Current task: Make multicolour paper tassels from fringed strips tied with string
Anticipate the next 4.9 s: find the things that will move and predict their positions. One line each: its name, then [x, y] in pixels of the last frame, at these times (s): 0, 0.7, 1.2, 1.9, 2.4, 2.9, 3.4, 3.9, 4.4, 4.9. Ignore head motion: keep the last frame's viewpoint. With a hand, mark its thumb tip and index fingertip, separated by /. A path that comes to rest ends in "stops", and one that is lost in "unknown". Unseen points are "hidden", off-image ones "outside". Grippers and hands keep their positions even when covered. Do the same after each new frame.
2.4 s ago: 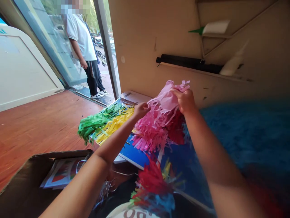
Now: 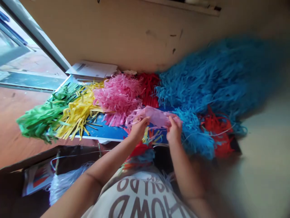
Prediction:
pink fringed paper sheet: [154, 117] [144, 110] [152, 121] [151, 120] [155, 122] [154, 120] [151, 121] [151, 120] [156, 119] [152, 118]
left hand: [151, 117]/[147, 118] [143, 111]/[136, 110] [148, 124]/[142, 118] [144, 130]/[142, 129] [145, 126]/[149, 128] [145, 125]/[147, 126] [146, 119]/[146, 122] [146, 117]/[145, 116] [149, 117]/[149, 118] [148, 120]/[148, 122]
right hand: [169, 116]/[170, 115] [138, 122]/[137, 119] [182, 130]/[182, 133] [157, 126]/[153, 125] [158, 130]/[161, 119] [161, 126]/[159, 125] [157, 120]/[159, 123] [157, 119]/[160, 122] [161, 117]/[162, 116] [156, 120]/[156, 120]

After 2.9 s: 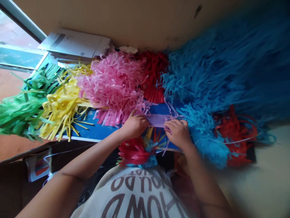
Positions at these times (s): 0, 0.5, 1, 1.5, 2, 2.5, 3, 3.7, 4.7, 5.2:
pink fringed paper sheet: [157, 121] [154, 119] [153, 119] [160, 118] [155, 117] [155, 117] [154, 117] [155, 117] [151, 113] [154, 118]
left hand: [146, 126]/[148, 127] [147, 118]/[146, 121] [147, 115]/[146, 113] [150, 116]/[151, 116] [150, 119]/[149, 120] [147, 117]/[145, 117] [148, 115]/[144, 117] [150, 119]/[150, 119] [148, 114]/[148, 116] [147, 117]/[144, 117]
right hand: [165, 128]/[162, 126] [160, 119]/[163, 122] [160, 117]/[163, 121] [165, 116]/[167, 114] [159, 120]/[159, 119] [163, 120]/[164, 119] [162, 116]/[165, 120] [159, 117]/[159, 119] [155, 115]/[155, 115] [162, 118]/[163, 119]

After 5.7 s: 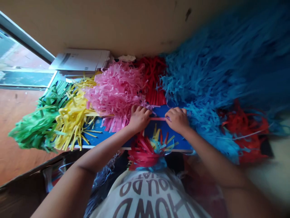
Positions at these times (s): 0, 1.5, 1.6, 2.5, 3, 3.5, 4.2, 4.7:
pink fringed paper sheet: [158, 119] [159, 121] [159, 120] [156, 114] [152, 127] [156, 217] [149, 174] [151, 180]
left hand: [151, 118]/[150, 117] [152, 118]/[150, 119] [153, 119]/[153, 118] [150, 115]/[154, 114] [147, 131]/[147, 126] [148, 187]/[152, 182] [152, 152]/[155, 152] [154, 153]/[154, 152]
right hand: [166, 118]/[166, 119] [167, 119]/[168, 121] [167, 119]/[167, 120] [158, 116]/[159, 119] [156, 133]/[156, 136] [157, 196]/[155, 175] [159, 152]/[158, 144] [154, 156]/[155, 142]

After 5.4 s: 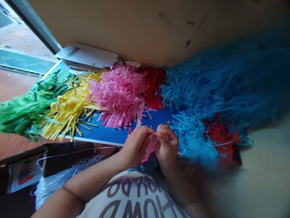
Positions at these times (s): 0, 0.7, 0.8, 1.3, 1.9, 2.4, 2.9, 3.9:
pink fringed paper sheet: [150, 147] [133, 142] [132, 143] [135, 150] [134, 158] [134, 155] [136, 155] hidden
left hand: [153, 136]/[156, 137] [144, 119]/[141, 123] [144, 119]/[142, 124] [155, 131]/[153, 131] [152, 137]/[151, 136] [153, 135]/[152, 134] [155, 135]/[155, 134] unknown
right hand: [155, 134]/[157, 136] [167, 107]/[166, 106] [169, 108]/[168, 106] [155, 132]/[158, 128] [155, 139]/[156, 133] [157, 136]/[156, 135] [158, 135]/[158, 135] [250, 136]/[245, 137]

